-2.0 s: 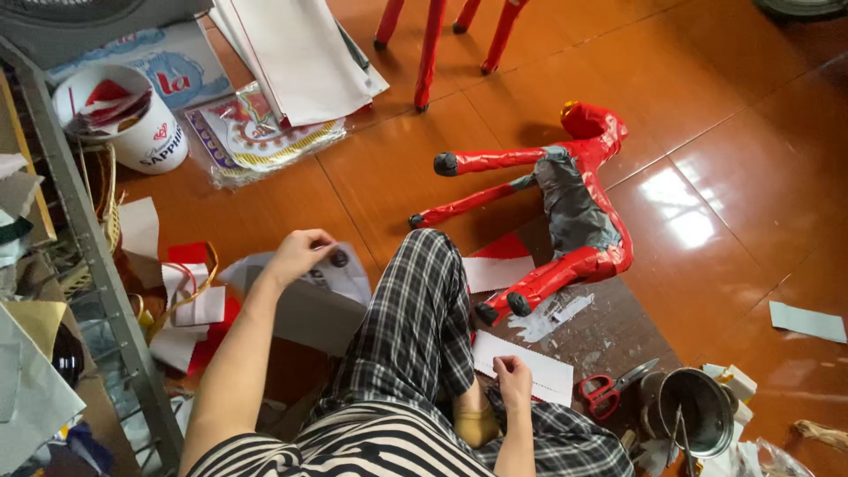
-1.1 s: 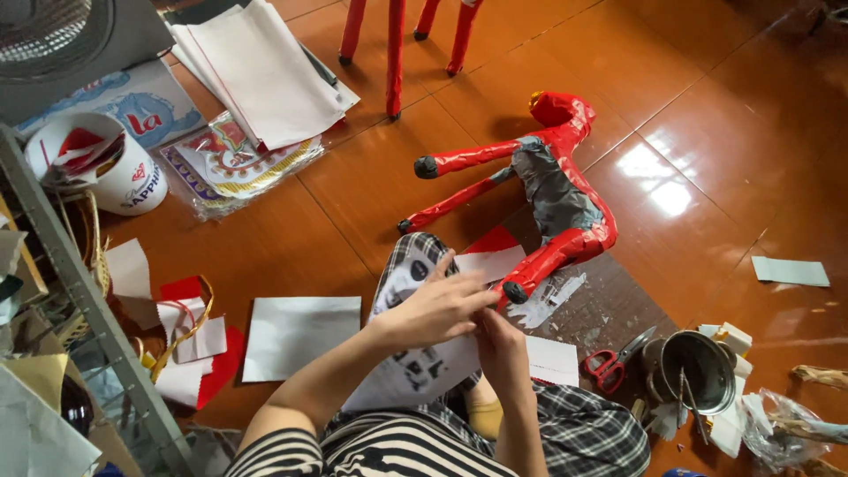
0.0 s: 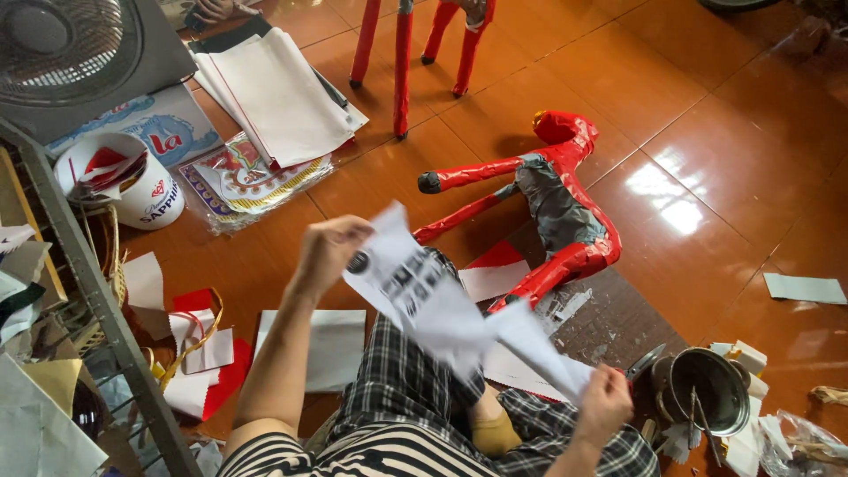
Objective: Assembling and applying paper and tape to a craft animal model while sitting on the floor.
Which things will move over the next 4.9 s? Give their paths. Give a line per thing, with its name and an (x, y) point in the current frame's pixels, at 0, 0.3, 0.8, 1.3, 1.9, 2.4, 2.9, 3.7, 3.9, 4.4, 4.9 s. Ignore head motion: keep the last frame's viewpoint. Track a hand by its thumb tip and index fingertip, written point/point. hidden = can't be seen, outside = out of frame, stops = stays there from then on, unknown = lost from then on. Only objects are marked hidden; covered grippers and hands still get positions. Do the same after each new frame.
printed white paper sheet: (424, 298) (405, 248) (460, 328) (480, 374) (478, 373) (484, 377) (516, 346) (537, 330) (523, 342) (518, 319) (521, 327)
left hand: (370, 234)/(373, 230) (335, 201)/(330, 201) (466, 280)/(473, 274) (490, 358)/(506, 353) (493, 343)/(499, 332) (499, 338)/(505, 329) (426, 285)/(433, 281) (509, 380)/(520, 369) (513, 356)/(519, 345) (508, 319)/(498, 249) (499, 342)/(517, 310)
right hand: (603, 366)/(598, 369) (632, 377)/(631, 378) (504, 410)/(515, 403) (486, 349)/(504, 343) (502, 331)/(509, 331) (525, 323)/(514, 332) (615, 344)/(602, 352) (522, 338)/(525, 342) (566, 339)/(556, 305) (508, 327)/(508, 318) (519, 336)/(525, 318)

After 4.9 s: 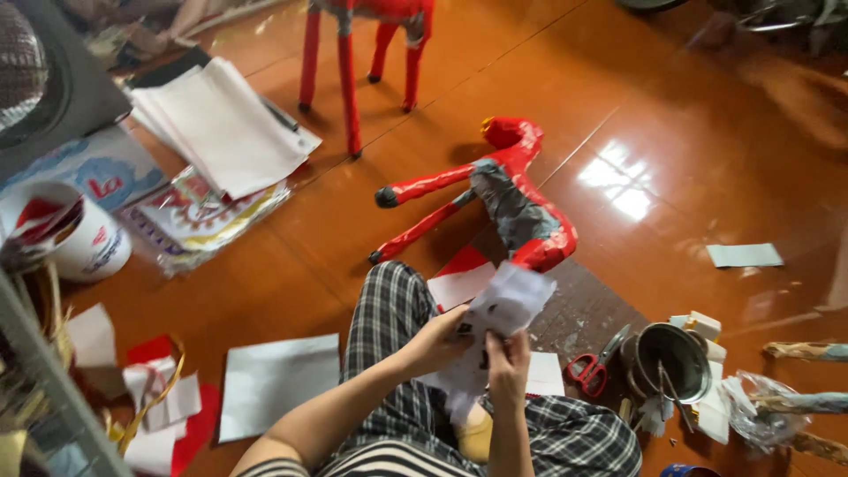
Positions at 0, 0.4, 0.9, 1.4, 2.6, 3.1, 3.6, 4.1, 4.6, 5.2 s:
printed white paper sheet: (493, 325) (471, 354) (474, 333) (472, 334) (453, 317) (444, 303) (431, 269) (423, 271) (421, 265) (482, 264)
red and grey paper horse: (519, 207) (519, 207) (519, 207) (519, 207) (519, 207) (519, 207) (519, 207) (518, 188) (457, 233) (461, 208)
left hand: (473, 342)/(487, 309) (475, 333)/(484, 308) (469, 333)/(468, 278) (466, 346)/(476, 310) (447, 323)/(455, 307) (445, 311)/(448, 304) (429, 279)/(429, 268) (423, 278)/(417, 265) (418, 275)/(417, 265) (475, 266)/(475, 253)
right hand: (491, 334)/(496, 316) (502, 337)/(489, 323) (502, 319)/(534, 295) (490, 337)/(483, 326) (467, 333)/(470, 307) (464, 318)/(456, 312) (496, 307)/(497, 265) (510, 256)/(531, 240) (571, 343)/(566, 318) (555, 316)/(554, 297)

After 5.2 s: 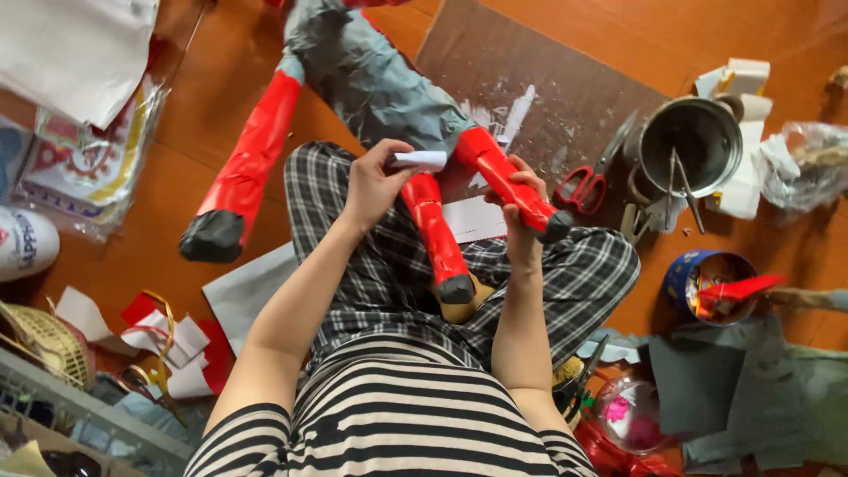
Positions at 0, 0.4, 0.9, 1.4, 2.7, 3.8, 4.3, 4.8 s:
red and grey paper horse: (375, 86) (379, 102) (381, 111) (390, 129) (450, 165) stops
left hand: (412, 166)/(405, 149) (441, 174)/(450, 165) (448, 171)/(452, 167) (353, 142)/(342, 136) (270, 100)/(272, 99) (268, 111)/(252, 103) (270, 112)/(239, 90) (250, 117)/(231, 77)
right hand: (514, 208)/(517, 173) (515, 215)/(516, 181) (512, 223)/(513, 189) (523, 226)/(524, 191) (641, 203)/(624, 175) (633, 202)/(619, 176) (633, 200)/(619, 169) (636, 198)/(620, 169)

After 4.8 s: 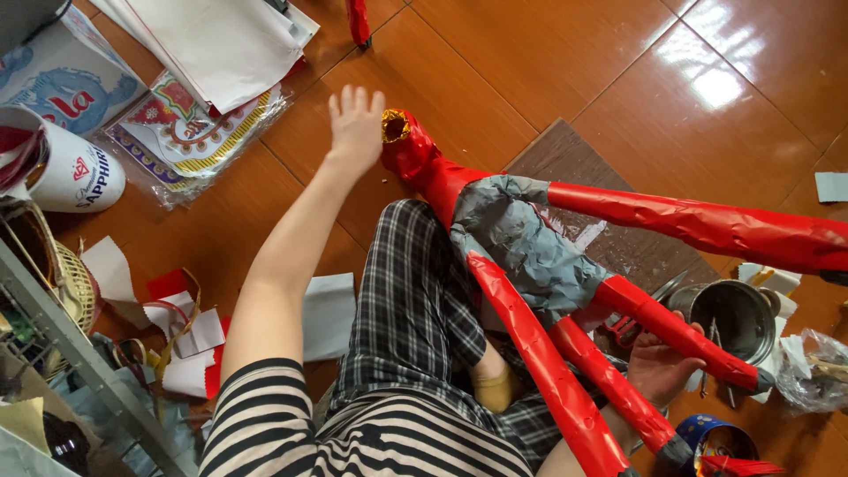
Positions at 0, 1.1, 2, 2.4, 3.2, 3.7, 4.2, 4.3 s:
red and grey paper horse: (523, 245) (524, 243) (522, 240) (520, 241) (529, 246) (513, 258) (509, 236) (501, 226)
left hand: (373, 132)/(376, 93) (431, 144)/(422, 136) (423, 141)/(423, 123) (421, 147)/(424, 127) (464, 303)/(491, 258) (488, 303)/(507, 272) (513, 280)/(525, 246) (514, 272)/(530, 244)
right hand: (706, 364)/(694, 328) (708, 362)/(698, 324) (703, 358)/(694, 320) (701, 357)/(693, 319) (644, 328)/(657, 308) (669, 316)/(665, 314) (525, 365)/(515, 356) (456, 318)/(454, 312)

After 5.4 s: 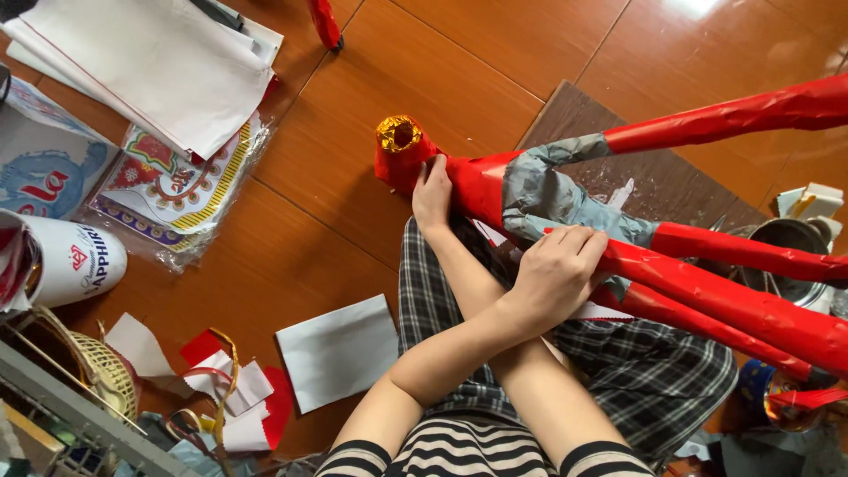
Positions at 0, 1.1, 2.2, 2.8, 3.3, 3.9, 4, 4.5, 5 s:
red and grey paper horse: (563, 205) (591, 208) (612, 248) (626, 310) (570, 133) (586, 110) stops
left hand: (600, 269)/(603, 235) (584, 266)/(602, 238) (597, 280)/(614, 241) (562, 298)/(597, 294) (450, 234)/(433, 215) (477, 220)/(474, 213) (489, 214)/(486, 210) (486, 245)/(495, 212) (499, 217)/(496, 214)
right hand: (418, 185)/(430, 170) (512, 243)/(517, 238) (500, 299)/(507, 288) (657, 412)/(598, 393) (542, 285)/(543, 270) (548, 254)/(556, 237) (587, 284)/(588, 283) (615, 336)/(612, 339) (610, 328)/(605, 330)

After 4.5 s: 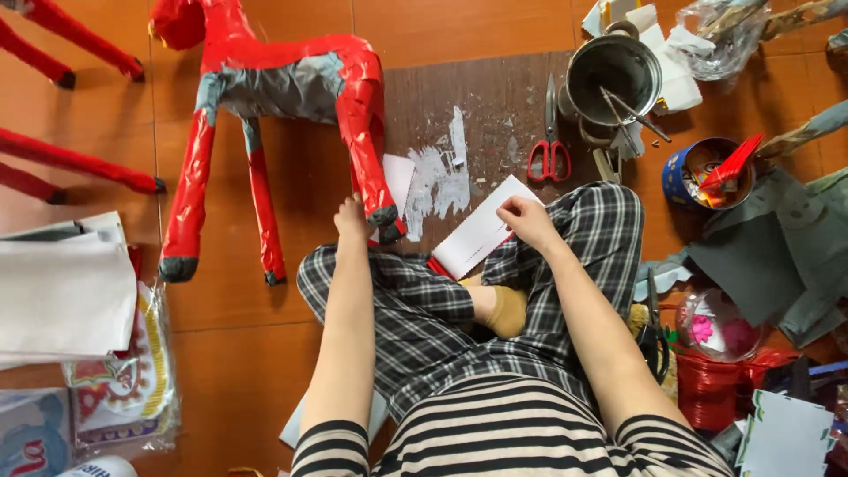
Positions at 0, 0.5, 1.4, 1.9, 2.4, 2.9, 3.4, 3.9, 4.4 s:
small white paper strip: (394, 183) (386, 179) (385, 188) (432, 198) (445, 193) (447, 196) stops
thin glue stick applicator: (619, 121) (619, 121) (619, 121) (619, 121) (624, 113) (577, 119) (507, 201) (453, 221) hidden
left hand: (372, 224)/(356, 195) (355, 197)/(353, 196) (352, 199)/(353, 199) (423, 230)/(417, 207) (435, 194)/(437, 188) (430, 197)/(442, 195) (437, 200)/(437, 200) (433, 212)/(437, 212) (429, 209)/(439, 208)
right hand: (497, 211)/(499, 214) (490, 208)/(491, 212) (492, 210)/(494, 212) (475, 241)/(461, 216) (631, 135)/(631, 117) (573, 154)/(562, 151) (499, 209)/(495, 186) (480, 252)/(471, 233) (488, 275)/(482, 261)

